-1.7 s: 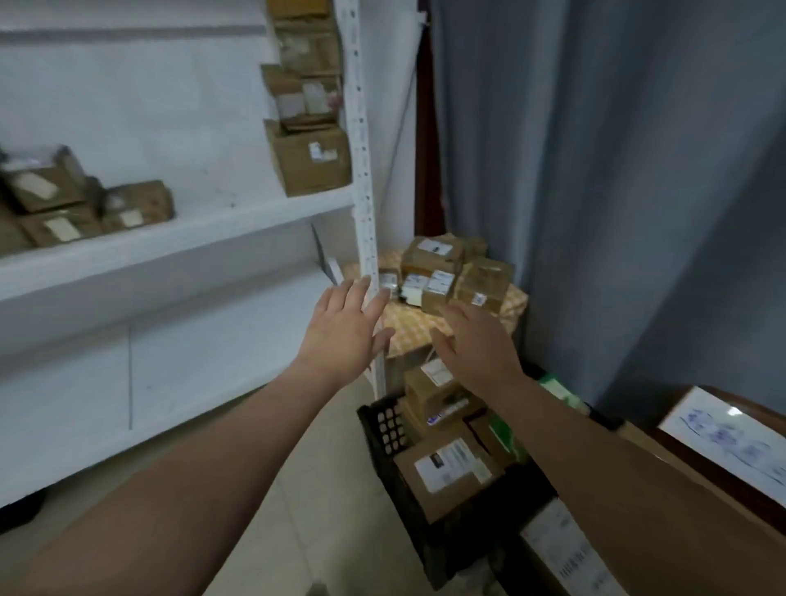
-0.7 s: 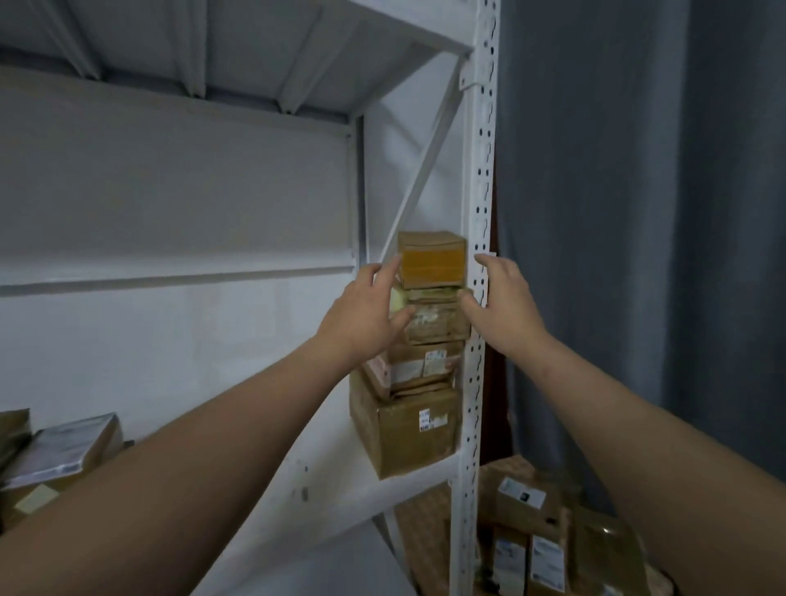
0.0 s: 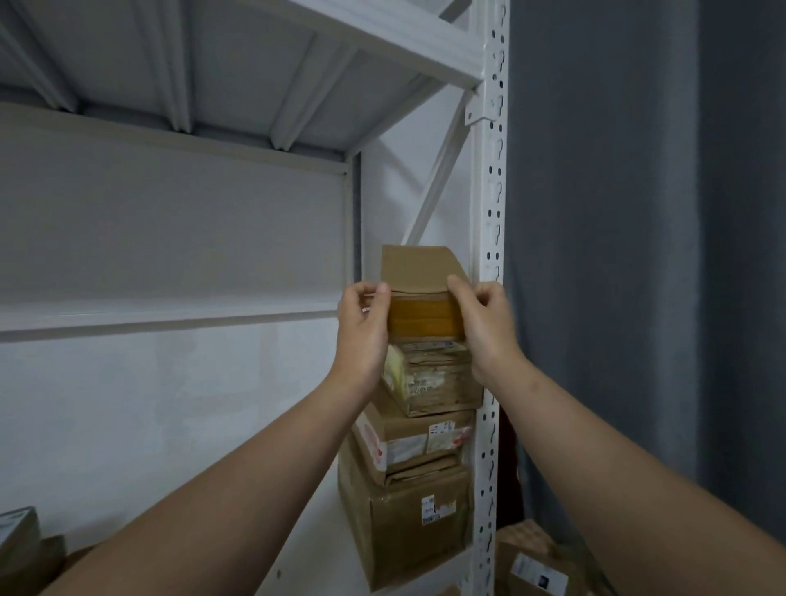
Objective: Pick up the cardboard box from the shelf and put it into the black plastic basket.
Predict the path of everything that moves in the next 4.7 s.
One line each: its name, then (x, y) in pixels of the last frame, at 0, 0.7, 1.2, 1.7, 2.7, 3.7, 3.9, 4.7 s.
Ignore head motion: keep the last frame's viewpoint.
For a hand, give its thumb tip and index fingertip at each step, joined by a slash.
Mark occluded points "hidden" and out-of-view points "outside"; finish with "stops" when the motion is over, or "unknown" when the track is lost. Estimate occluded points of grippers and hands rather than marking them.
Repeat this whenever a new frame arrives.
small box with orange tape: (424, 292) (322, 264) (324, 271) (284, 302) (80, 580) (75, 588) stops
yellow-taped box marked 2-1-8: (432, 376) (432, 376) (432, 376) (432, 376) (432, 376) (432, 376) (430, 366) (418, 345)
left hand: (383, 281)/(383, 284) (330, 282)/(288, 254) (286, 298)/(263, 265) (235, 304)/(233, 300) outside (414, 404)/(394, 358) (429, 369)/(399, 336) (374, 368)/(369, 348)
right hand: (447, 273)/(462, 290) (335, 339)/(332, 280) (338, 320)/(360, 281) (282, 338)/(325, 301) outside/(102, 558) (460, 380)/(482, 348) (460, 375)/(466, 355) (460, 370)/(461, 355)

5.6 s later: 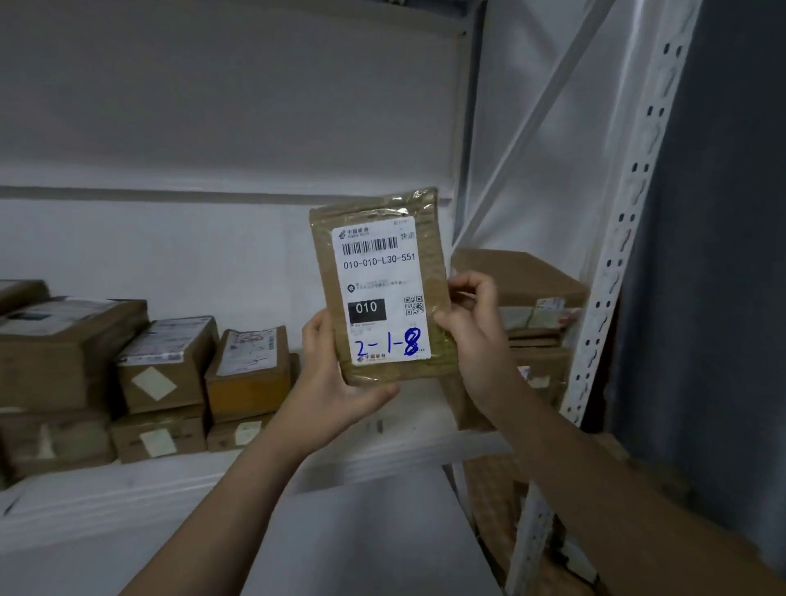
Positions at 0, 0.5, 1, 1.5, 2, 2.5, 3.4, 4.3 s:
yellow-taped box marked 2-1-8: (384, 286) (355, 363) (333, 372) (332, 364) (339, 378) stops
crumpled box with white and red tape: (518, 295) (518, 295) (518, 295) (518, 295) (517, 294) (510, 277) (456, 234) (437, 276)
left hand: (399, 380)/(363, 298) (337, 395)/(333, 362) (309, 397)/(308, 396) (383, 376)/(383, 369) (520, 306)/(485, 263) (471, 290)/(466, 272) (492, 262)/(410, 238) (408, 295)/(375, 255)
right hand: (431, 306)/(442, 282) (372, 389)/(371, 351) (354, 404)/(353, 370) (463, 351)/(463, 340) (567, 308)/(582, 292) (539, 290)/(565, 286) (454, 309)/(506, 249) (500, 276)/(490, 254)

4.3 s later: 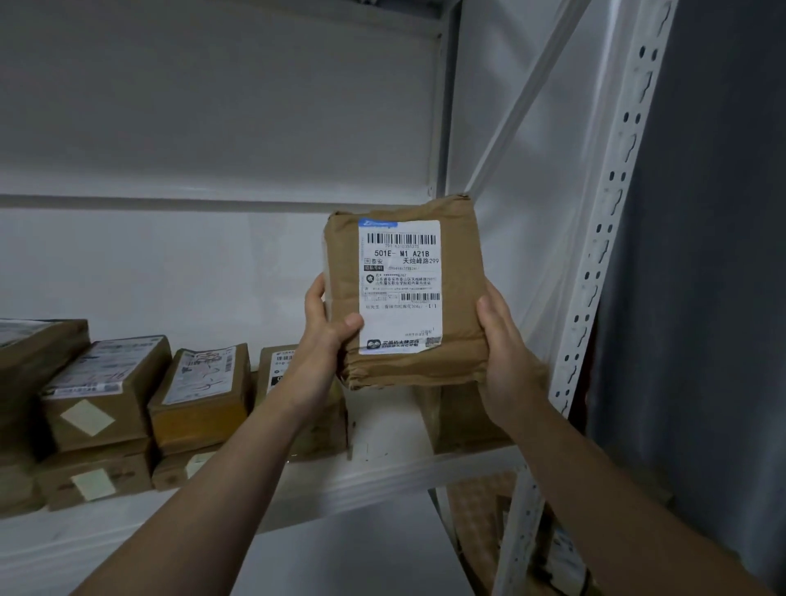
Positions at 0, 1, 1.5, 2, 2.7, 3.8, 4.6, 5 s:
crumpled box with white and red tape: (405, 292) (244, 305) (221, 335) (209, 341) stops
large clear-taped cardboard box with sticky note: (473, 415) (473, 415) (473, 415) (473, 415) (470, 371) (435, 319) (451, 567) outside
left hand: (369, 317)/(339, 270) (208, 332)/(207, 287) (196, 349)/(182, 317) (361, 346)/(357, 312) (440, 356)/(432, 361) (394, 366)/(364, 321) outside/(370, 535) outside
right hand: (470, 295)/(461, 269) (256, 328)/(273, 282) (241, 344)/(244, 296) (409, 349)/(404, 338) (519, 357)/(526, 347) (491, 363)/(501, 326) outside outside

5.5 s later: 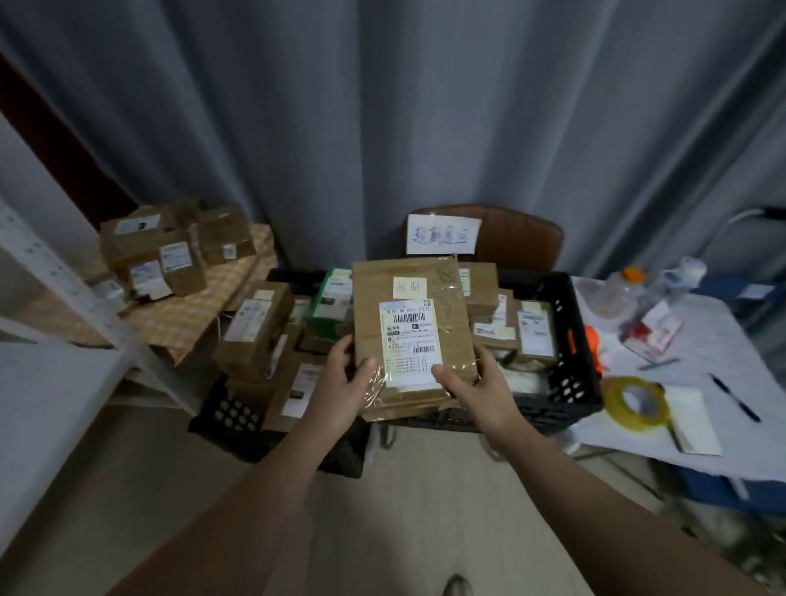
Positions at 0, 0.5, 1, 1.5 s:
large clear-taped cardboard box with sticky note: (413, 335) (496, 352) (437, 333) (438, 330)
left hand: (372, 355)/(354, 329) (479, 341)/(454, 317) (410, 319)/(378, 335) (409, 327)/(386, 332)
right hand: (435, 370)/(458, 343) (536, 371)/(536, 347) (468, 313)/(485, 299) (471, 313)/(479, 300)

